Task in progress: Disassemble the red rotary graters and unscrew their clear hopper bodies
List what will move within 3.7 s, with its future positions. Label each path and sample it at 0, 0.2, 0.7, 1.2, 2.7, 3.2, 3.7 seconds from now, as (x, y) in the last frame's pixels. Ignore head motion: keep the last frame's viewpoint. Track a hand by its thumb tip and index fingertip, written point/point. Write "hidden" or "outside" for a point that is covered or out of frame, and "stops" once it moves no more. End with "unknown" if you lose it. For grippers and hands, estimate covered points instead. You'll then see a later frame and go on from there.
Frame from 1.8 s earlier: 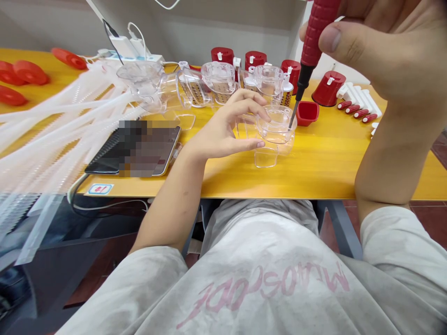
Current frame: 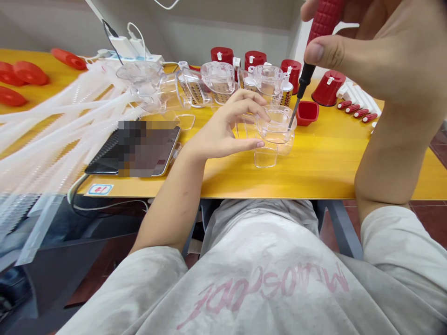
red-handled screwdriver: (312, 54) (312, 54) (313, 55) (312, 55) hidden hidden (334, 43)
right hand: (300, 67)/outside (309, 56)/outside (327, 56)/outside (312, 60)/outside unknown

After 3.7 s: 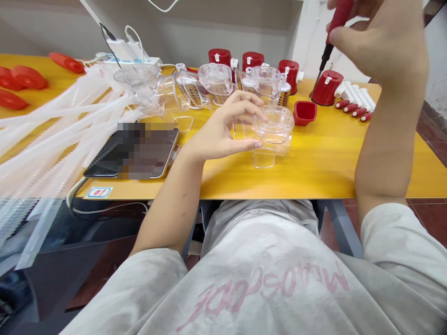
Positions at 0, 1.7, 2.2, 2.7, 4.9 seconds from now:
red-handled screwdriver: (330, 43) hidden hidden (309, 62) hidden
clear round plastic plate: (274, 121) (273, 122) (274, 121) (269, 122) (261, 93)
left hand: (263, 154)/(263, 124) (260, 157)/(263, 102) (264, 147)/(265, 116) (261, 147)/(263, 114) (248, 135)/(244, 96)

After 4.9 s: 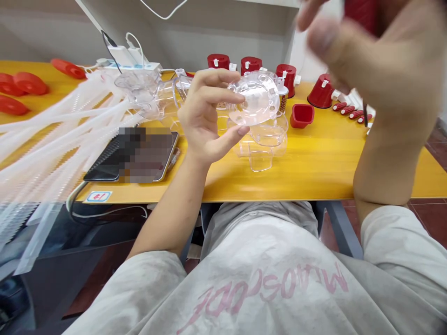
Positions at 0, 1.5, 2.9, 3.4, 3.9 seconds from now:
clear plastic hopper body: (265, 143) (265, 143) (284, 138) hidden hidden
clear round plastic plate: (255, 100) (327, 111) hidden (330, 111) (330, 111)
left hand: (245, 138)/(241, 101) (257, 143)/(256, 93) (246, 141)/(257, 87) (255, 136)/(257, 88) (262, 135)/(262, 109)

